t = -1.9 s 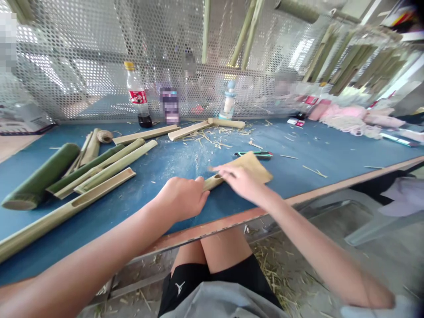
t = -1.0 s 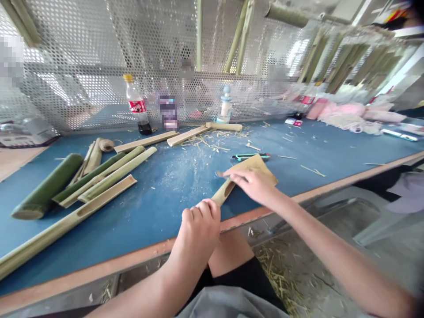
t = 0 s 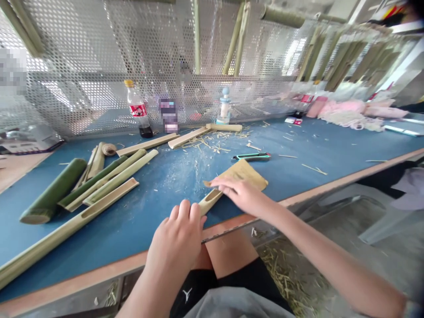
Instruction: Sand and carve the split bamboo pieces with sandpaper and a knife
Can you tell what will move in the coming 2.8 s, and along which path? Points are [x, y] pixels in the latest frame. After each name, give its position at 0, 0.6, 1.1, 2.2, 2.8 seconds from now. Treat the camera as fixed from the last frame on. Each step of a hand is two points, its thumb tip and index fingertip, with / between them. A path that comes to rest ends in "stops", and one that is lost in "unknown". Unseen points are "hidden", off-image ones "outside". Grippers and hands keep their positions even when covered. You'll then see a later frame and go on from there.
carved split bamboo piece: [203, 208] [202, 209] [205, 210] [213, 210] [208, 212]
tan sandpaper sheet: [241, 178] [259, 188] [270, 176] [260, 198] [280, 172]
left hand: [198, 218]/[194, 223] [197, 218]/[194, 222] [197, 223]/[199, 225] [205, 221]/[206, 223] [202, 220]/[197, 223]
right hand: [221, 189]/[210, 185] [227, 191]/[217, 184] [240, 185]/[234, 189] [234, 198]/[227, 201] [275, 171]/[270, 173]

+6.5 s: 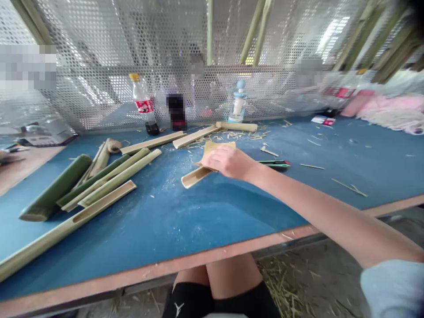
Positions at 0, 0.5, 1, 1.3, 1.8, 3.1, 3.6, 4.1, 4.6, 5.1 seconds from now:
carved split bamboo piece: [207, 170] [216, 171] [210, 177] [207, 174] [204, 176] [202, 192] [209, 176] [206, 178] [211, 180] [217, 183]
tan sandpaper sheet: [217, 153] [214, 146] [224, 153] [221, 151] [211, 155] [208, 164] [217, 152] [214, 155] [223, 148] [226, 146]
right hand: [212, 166]/[205, 167] [219, 158]/[209, 152] [211, 172]/[202, 167] [212, 172]/[200, 166] [208, 173]/[197, 172] [213, 172]/[199, 172] [216, 172]/[202, 170] [221, 170]/[206, 170] [220, 159]/[211, 157] [225, 153]/[218, 151]

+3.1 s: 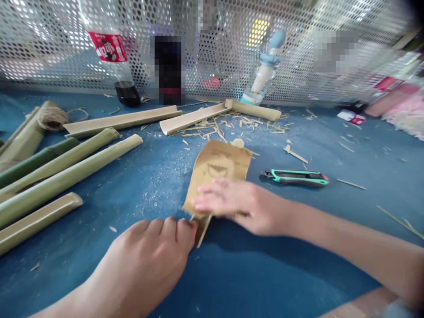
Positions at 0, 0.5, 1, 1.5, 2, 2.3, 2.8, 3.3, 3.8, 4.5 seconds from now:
carved split bamboo piece: [203, 223] [215, 195] [210, 199] [220, 206] [231, 214] [190, 197] [193, 211] [189, 208] [195, 208] [195, 231]
tan sandpaper sheet: [218, 178] [237, 158] [228, 161] [242, 148] [252, 148] [252, 154] [239, 159] [233, 156] [239, 163] [225, 183]
right hand: [225, 194]/[200, 193] [230, 193]/[207, 189] [238, 190]/[214, 189] [235, 167]/[220, 159] [249, 161]/[235, 153] [236, 168]/[222, 159] [216, 183]/[200, 177] [207, 191]/[190, 186] [209, 190]/[196, 179] [211, 195]/[196, 190]

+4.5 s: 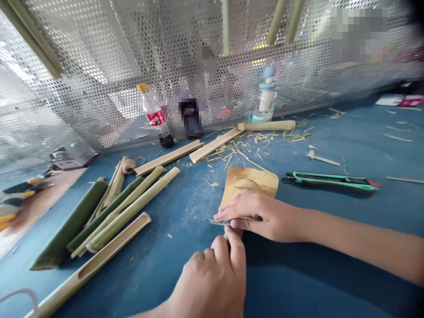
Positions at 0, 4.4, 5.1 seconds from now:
tan sandpaper sheet: [246, 193] [254, 174] [259, 170]
right hand: [237, 204]/[224, 201] [253, 185]/[248, 185] [253, 193]/[242, 188]

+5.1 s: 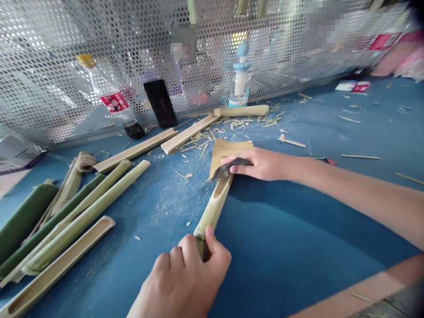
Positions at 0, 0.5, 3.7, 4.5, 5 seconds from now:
tan sandpaper sheet: [230, 158] [217, 186] [211, 202] [222, 153] [209, 176]
left hand: [188, 260]/[208, 239] [195, 254]/[210, 239] unknown
right hand: [224, 183]/[215, 179] [223, 194]/[208, 193] [217, 211]/[201, 212] [213, 191]/[197, 193] [209, 196]/[197, 192]

